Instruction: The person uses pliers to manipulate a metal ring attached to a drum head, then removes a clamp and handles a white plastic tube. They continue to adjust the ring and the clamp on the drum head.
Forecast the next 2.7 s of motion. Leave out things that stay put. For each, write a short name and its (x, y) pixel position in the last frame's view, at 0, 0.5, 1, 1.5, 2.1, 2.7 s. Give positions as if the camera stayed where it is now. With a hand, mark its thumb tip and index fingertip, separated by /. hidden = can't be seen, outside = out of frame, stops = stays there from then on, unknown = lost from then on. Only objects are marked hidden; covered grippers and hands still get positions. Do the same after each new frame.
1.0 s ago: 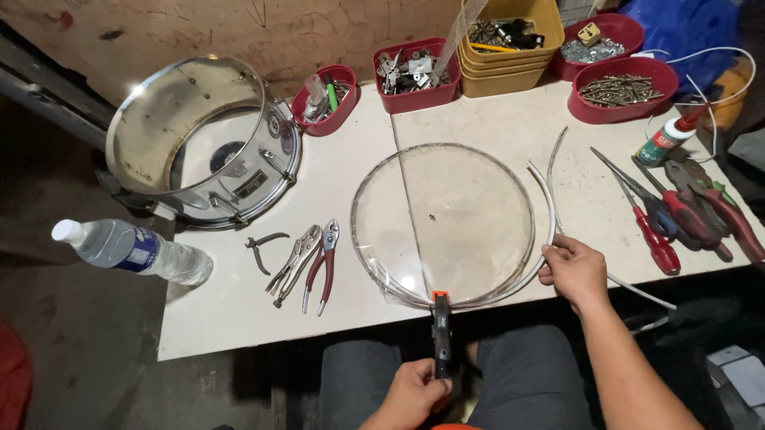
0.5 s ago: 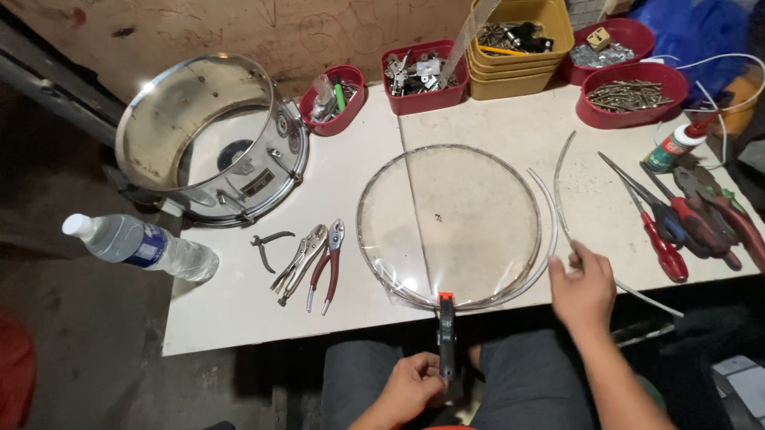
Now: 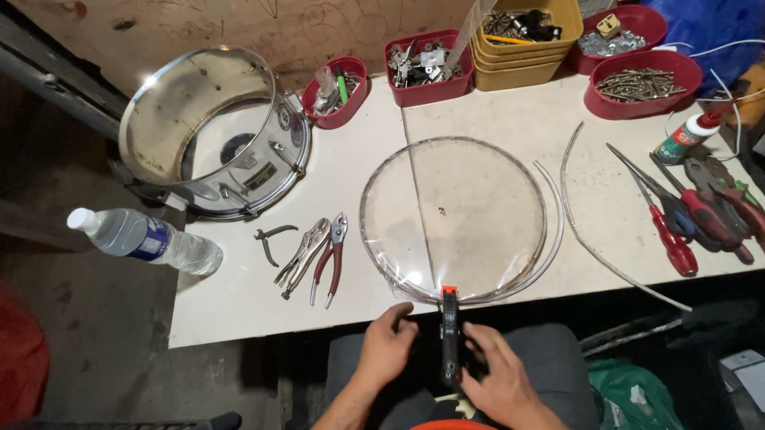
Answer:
black spring clamp with orange tip: (451, 331) (434, 330) (460, 325) stops
left hand: (411, 327)/(413, 308) (415, 304)/(419, 304) (413, 285)/(418, 297) (415, 296)/(409, 304) (423, 298)/(426, 295) (416, 298)/(424, 291)
right hand: (460, 366)/(466, 327) (442, 340)/(433, 312) (466, 331)/(457, 311) stops

